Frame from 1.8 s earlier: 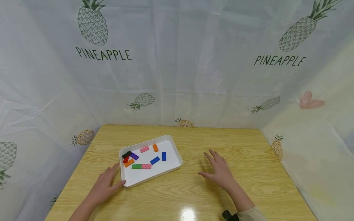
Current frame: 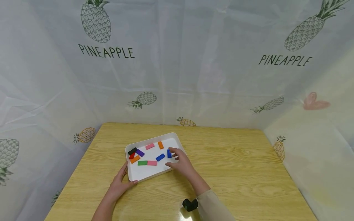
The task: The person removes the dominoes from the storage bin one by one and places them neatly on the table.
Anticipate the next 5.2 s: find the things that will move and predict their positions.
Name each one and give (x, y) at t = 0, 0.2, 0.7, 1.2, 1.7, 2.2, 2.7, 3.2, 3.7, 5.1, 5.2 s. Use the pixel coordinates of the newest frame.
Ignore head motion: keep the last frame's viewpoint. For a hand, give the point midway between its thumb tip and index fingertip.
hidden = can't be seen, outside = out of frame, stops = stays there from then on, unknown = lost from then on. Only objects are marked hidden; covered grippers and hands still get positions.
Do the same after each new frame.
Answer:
blue domino: (169, 153) (169, 153) (169, 153) (169, 153) (170, 155) (170, 157) (169, 154) (178, 147) (190, 146) (196, 154) (196, 154)
right hand: (167, 158) (167, 155) (167, 156) (168, 157) (168, 159) (169, 161) (167, 158) (177, 150) (190, 149) (196, 157) (196, 158)

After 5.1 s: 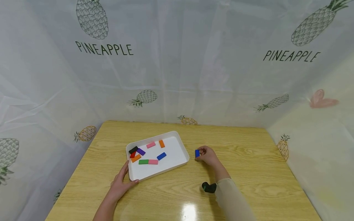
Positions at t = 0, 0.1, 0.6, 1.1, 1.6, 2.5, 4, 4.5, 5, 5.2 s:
right hand: (198, 157) (197, 157) (197, 157) (198, 156) (196, 153) (168, 158) (155, 164) (155, 165) (156, 162) (158, 160)

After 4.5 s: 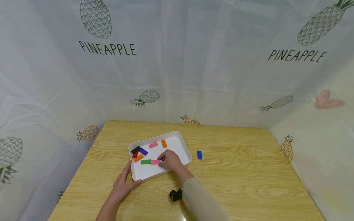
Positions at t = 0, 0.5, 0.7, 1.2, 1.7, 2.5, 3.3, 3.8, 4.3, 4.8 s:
pink domino: (155, 162) (156, 159) (157, 157) (159, 155) (160, 151) (174, 149) (183, 155) (196, 155) (204, 155) (206, 154)
right hand: (158, 165) (159, 162) (160, 160) (161, 157) (162, 151) (175, 147) (185, 154) (199, 156) (207, 155) (208, 154)

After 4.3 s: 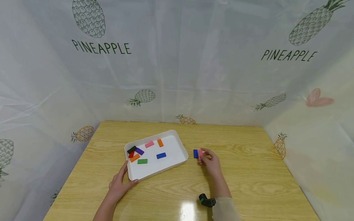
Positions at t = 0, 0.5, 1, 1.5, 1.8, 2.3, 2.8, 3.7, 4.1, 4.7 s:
right hand: (203, 154) (204, 153) (204, 154) (203, 154) (203, 154) (204, 154) (204, 154) (188, 152) (173, 153) (153, 156)

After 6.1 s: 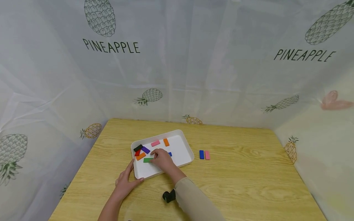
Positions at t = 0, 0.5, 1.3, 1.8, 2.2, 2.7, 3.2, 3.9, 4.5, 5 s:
green domino: (148, 160) (148, 160) (150, 155) (152, 151) (156, 147) (170, 145) (182, 145) (197, 148) (209, 152) (215, 153)
right hand: (149, 161) (150, 163) (152, 157) (154, 152) (157, 147) (172, 142) (185, 144) (200, 147) (213, 151) (218, 153)

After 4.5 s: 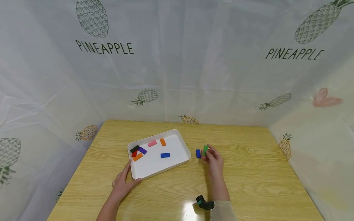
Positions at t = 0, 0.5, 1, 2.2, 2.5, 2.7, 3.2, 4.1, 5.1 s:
right hand: (209, 150) (214, 152) (212, 153) (211, 153) (212, 154) (212, 153) (211, 154) (201, 153) (166, 154)

